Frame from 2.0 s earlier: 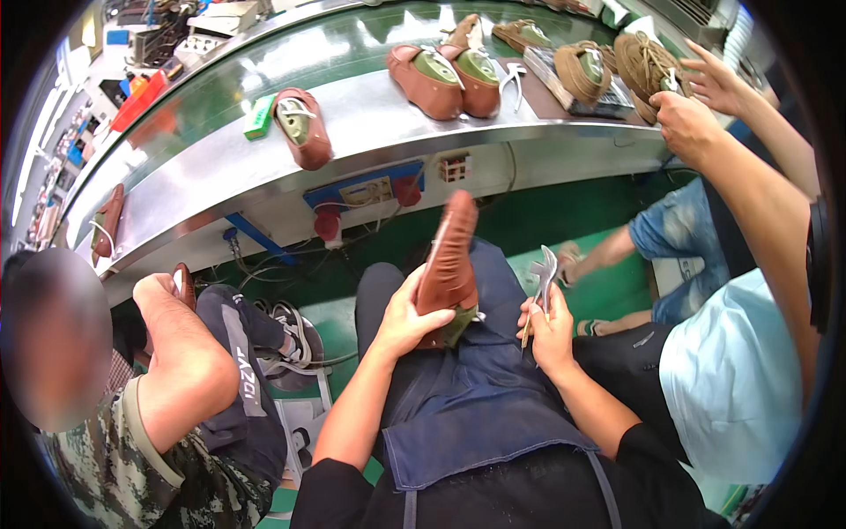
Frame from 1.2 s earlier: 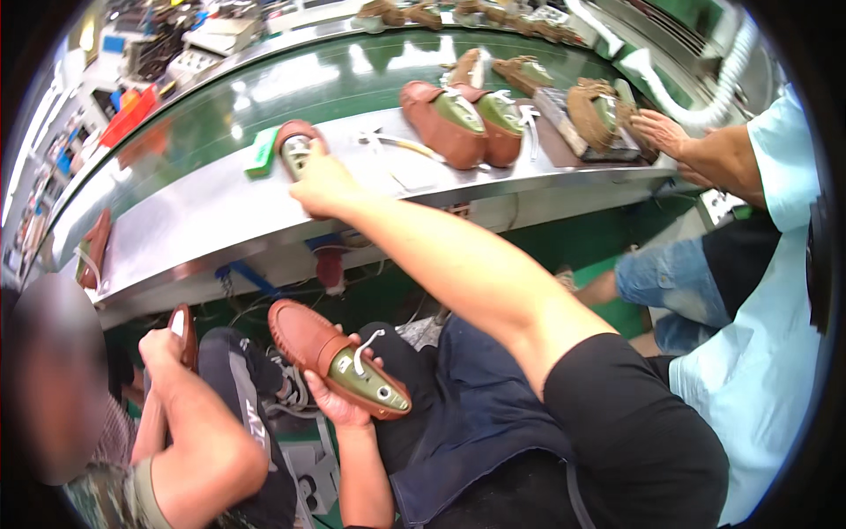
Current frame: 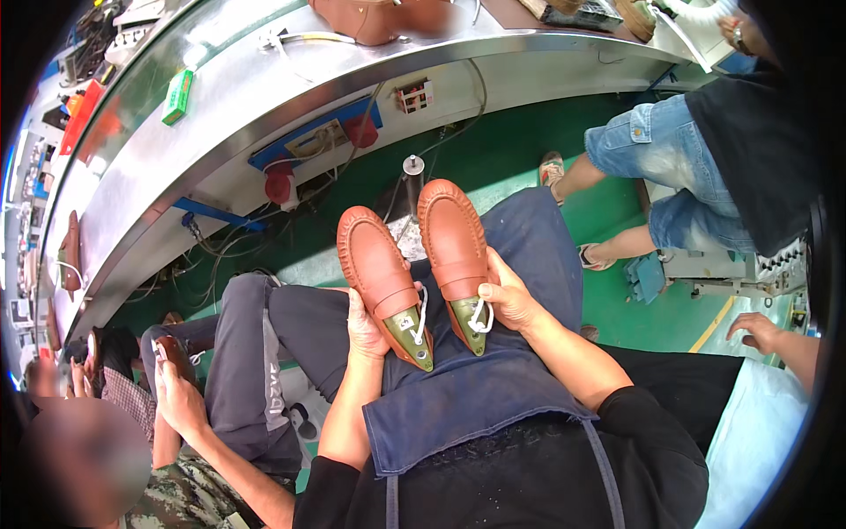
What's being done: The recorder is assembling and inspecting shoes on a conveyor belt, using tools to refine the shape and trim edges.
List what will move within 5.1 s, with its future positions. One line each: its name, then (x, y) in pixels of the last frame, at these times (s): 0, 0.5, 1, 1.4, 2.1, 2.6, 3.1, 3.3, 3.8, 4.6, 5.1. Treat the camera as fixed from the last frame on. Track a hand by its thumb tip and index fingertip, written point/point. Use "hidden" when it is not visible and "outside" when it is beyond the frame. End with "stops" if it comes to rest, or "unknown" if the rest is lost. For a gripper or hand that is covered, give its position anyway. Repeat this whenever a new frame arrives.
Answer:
brown leather loafer on green last: (455, 262) (437, 267) (433, 273) (433, 275) (439, 273) (440, 269) (440, 266) (443, 266) (441, 268) (443, 277) (444, 276)
yellow-handled lasting pliers: (301, 40) (301, 40) (301, 40) (301, 40) (301, 40) (301, 40) (284, 43) (290, 43) (344, 102) (382, 193) (399, 197)
left hand: (345, 286)/(390, 258) (353, 288)/(385, 265) (352, 289)/(389, 267) (353, 286)/(393, 264) (358, 300)/(403, 273) unknown
right hand: (481, 286)/(463, 241) (464, 294)/(451, 246) (463, 293)/(444, 251) (463, 290)/(442, 252) (462, 306)/(452, 259) (324, 102)/(325, 52) (282, 94)/(292, 50) (291, 85)/(302, 45) (379, 99)/(361, 117) (437, 212)/(401, 184) (452, 212)/(416, 184)

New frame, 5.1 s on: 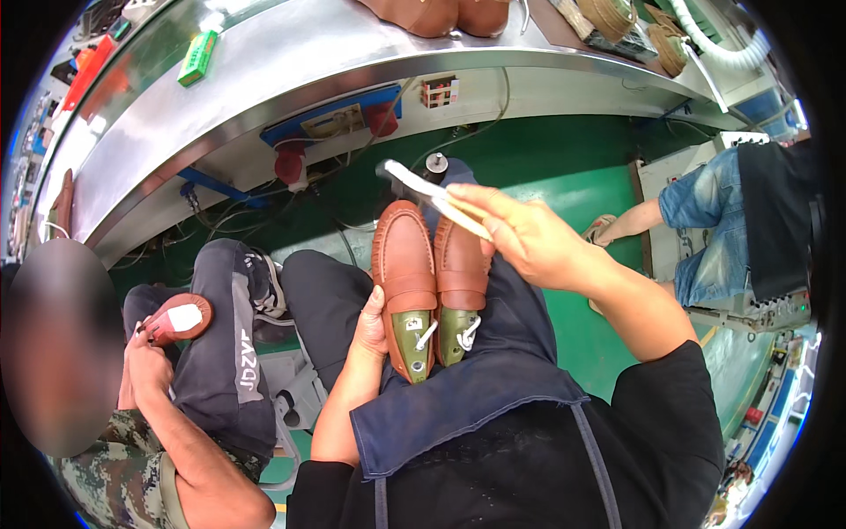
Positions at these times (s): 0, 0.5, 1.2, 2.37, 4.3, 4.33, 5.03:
brown leather loafer on green last: (404, 288) (396, 288) (422, 277) (405, 249) (227, 26) (213, 33) (213, 33)
brown leather loafer on green last: (461, 280) (457, 274) (462, 264) (423, 241) outside stops
yellow-handled lasting pliers: (436, 197) (498, 207) (492, 93) (322, 119) (284, 35) (280, 38) (289, 18)
left hand: (375, 286)/(418, 269) (370, 278)/(411, 263) (380, 287)/(423, 272) (356, 260)/(392, 235) outside/(240, 4) (254, 2)/(239, 7) (265, 37)/(245, 35)
right hand: (489, 221)/(455, 186) (542, 237)/(518, 204) (534, 137)/(516, 92) (356, 146)/(345, 114) (309, 46)/(307, 31) (309, 46)/(307, 32) (335, 31)/(328, 1)

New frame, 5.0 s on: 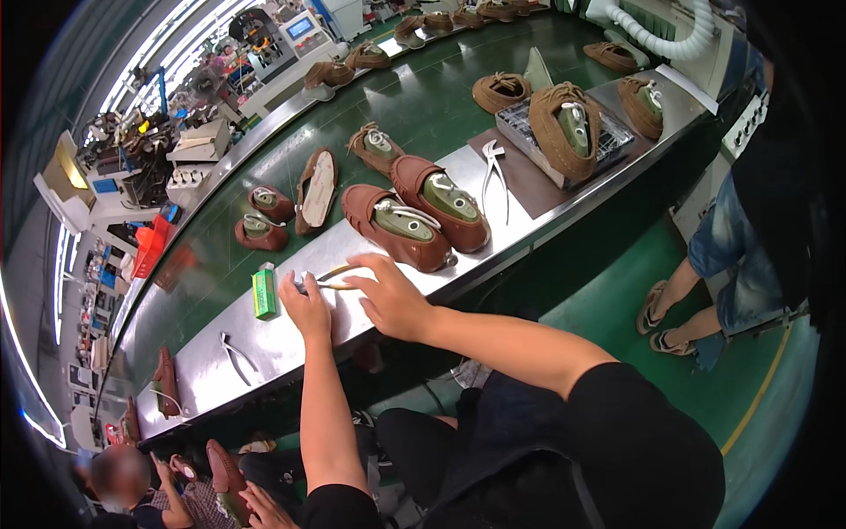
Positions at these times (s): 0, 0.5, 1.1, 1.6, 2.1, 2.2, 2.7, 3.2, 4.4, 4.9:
brown leather loafer on green last: (395, 226) (395, 226) (399, 213) (392, 212) (366, 223) (364, 227) (341, 268) (281, 337) (300, 354) (281, 370)
brown leather loafer on green last: (443, 201) (441, 188) (452, 179) (474, 162) (479, 187) (478, 192) (433, 221) (424, 219) (435, 208) (435, 210)
left hand: (312, 274)/(293, 270) (337, 268)/(303, 257) (450, 221)/(390, 213) (432, 225)/(384, 219) (371, 243)/(376, 227) (363, 252)/(376, 230) (339, 323)/(351, 285) (312, 377)/(318, 339) (371, 350)/(329, 332) (314, 362)/(315, 345)
right hand: (370, 292)/(353, 273) (452, 215)/(465, 181) (482, 179)/(488, 172) (535, 178)/(507, 172) (543, 200)/(515, 195) (539, 201)/(511, 196) (461, 227)/(465, 199) (457, 223)/(464, 199) (470, 212)/(478, 194) (470, 213)/(479, 195)

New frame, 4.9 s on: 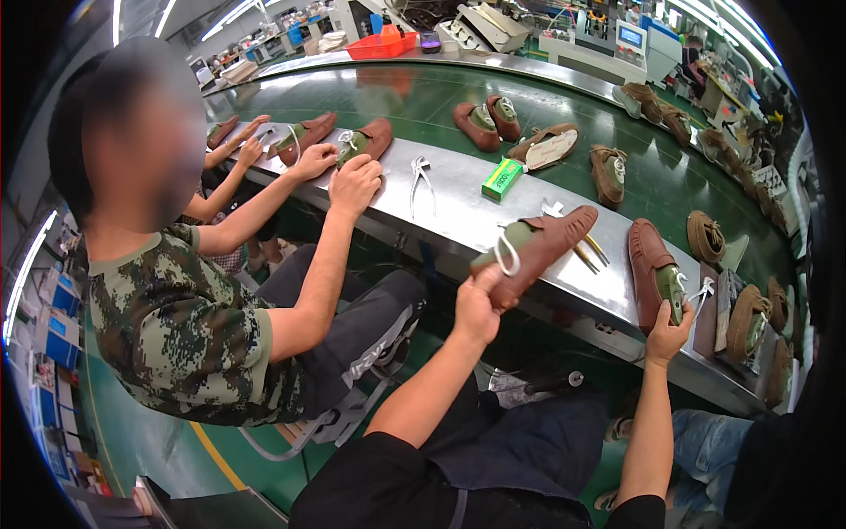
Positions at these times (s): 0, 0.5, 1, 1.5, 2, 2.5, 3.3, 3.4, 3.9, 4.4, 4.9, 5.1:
brown leather loafer on green last: (533, 255) (391, 166) (403, 172) (319, 265) stops
brown leather loafer on green last: (656, 275) (655, 275) (655, 276) (650, 273) (612, 334) (543, 405) (511, 372) (513, 375) (514, 387) stops
silver metal pliers: (703, 296) (703, 296) (703, 296) (703, 296) (703, 296) (703, 296) (703, 296) (703, 296) (703, 296) (703, 296) (692, 264) (693, 268)
left hand: (500, 270)/(504, 258) (376, 187)/(358, 178) (404, 200)/(380, 193) (495, 356)/(485, 325) (545, 343)/(564, 295) (521, 439)/(522, 418) (517, 356)/(513, 335) (512, 352)/(515, 339) (519, 397)/(533, 353) (518, 379)/(522, 354) (519, 386)/(528, 352) (519, 389)/(527, 351)
right hand: (669, 302)/(680, 298) (666, 299)/(678, 296) (667, 302)/(679, 299) (662, 294)/(674, 288) (656, 343)/(649, 338) (561, 421)/(561, 377) (513, 380)/(526, 348) (517, 385)/(533, 348) (508, 422)/(531, 368) (654, 274)/(671, 258) (663, 271)/(674, 267) (680, 285)/(694, 276)

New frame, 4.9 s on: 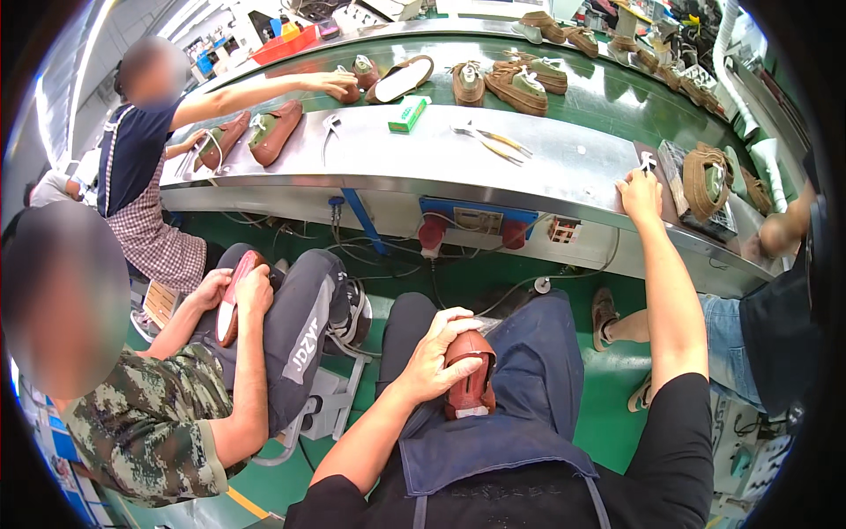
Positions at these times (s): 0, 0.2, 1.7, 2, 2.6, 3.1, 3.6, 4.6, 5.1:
brown leather loafer on green last: (468, 373) (471, 372) (466, 372) (461, 371) (463, 373) (471, 382) (483, 436) (497, 435) (500, 431)
silver metal pliers: (646, 167) (649, 171) (500, 372) (491, 368) (488, 363) (489, 389) (511, 486) (526, 479) (527, 473)
left hand: (480, 366)/(478, 324) (482, 369)/(478, 323) (462, 352)/(459, 311) (460, 350)/(458, 310) (461, 345)/(462, 312) (472, 385)/(477, 346) (489, 467)/(500, 456) (504, 462)/(515, 456) (506, 451)/(517, 442)
right hand: (616, 183)/(627, 175) (640, 193)/(653, 180) (508, 397)/(492, 385) (502, 394)/(481, 383) (487, 377)/(493, 387) (490, 411)/(497, 399) (514, 464)/(516, 456) (522, 456)/(523, 447) (522, 453)/(522, 444)

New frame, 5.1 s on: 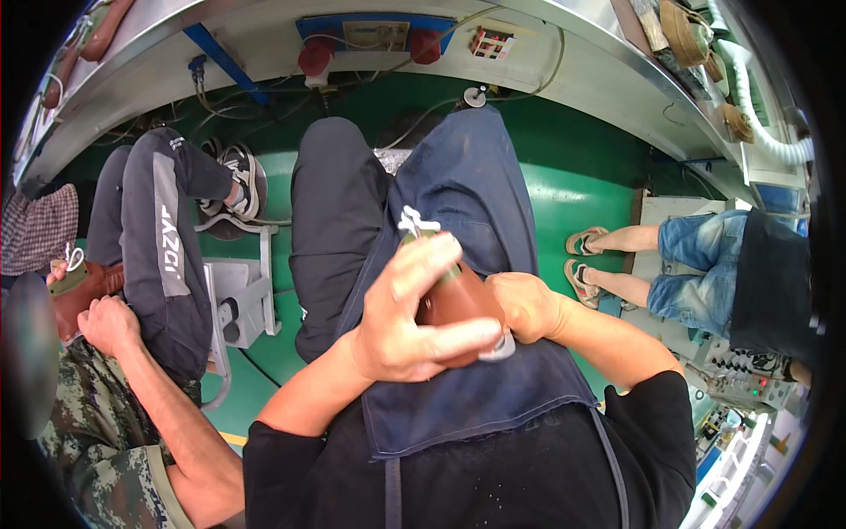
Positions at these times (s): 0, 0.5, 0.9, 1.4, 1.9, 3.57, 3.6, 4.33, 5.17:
brown leather loafer on green last: (456, 302) (387, 204) (393, 205) (392, 206) (394, 203) (432, 200) (431, 200) (430, 211) (424, 212)
silver metal pliers: (500, 348) (389, 169) (430, 191) (380, 144) (386, 137) (487, 124) (486, 124) (471, 132) (458, 127)
left hand: (472, 330)/(492, 319) (358, 126)/(375, 116) (368, 131)/(378, 121) (372, 146)/(378, 120) (384, 167)/(372, 116) (415, 244)/(390, 199) (414, 243)/(389, 199) (399, 231)/(392, 187) (404, 232)/(387, 187)
right hand: (488, 323)/(487, 311) (408, 200)/(422, 189) (437, 215)/(435, 207) (411, 179)/(392, 131) (403, 173)/(385, 120) (477, 152)/(445, 126) (475, 152)/(445, 128) (461, 159)/(430, 139) (454, 157)/(424, 138)

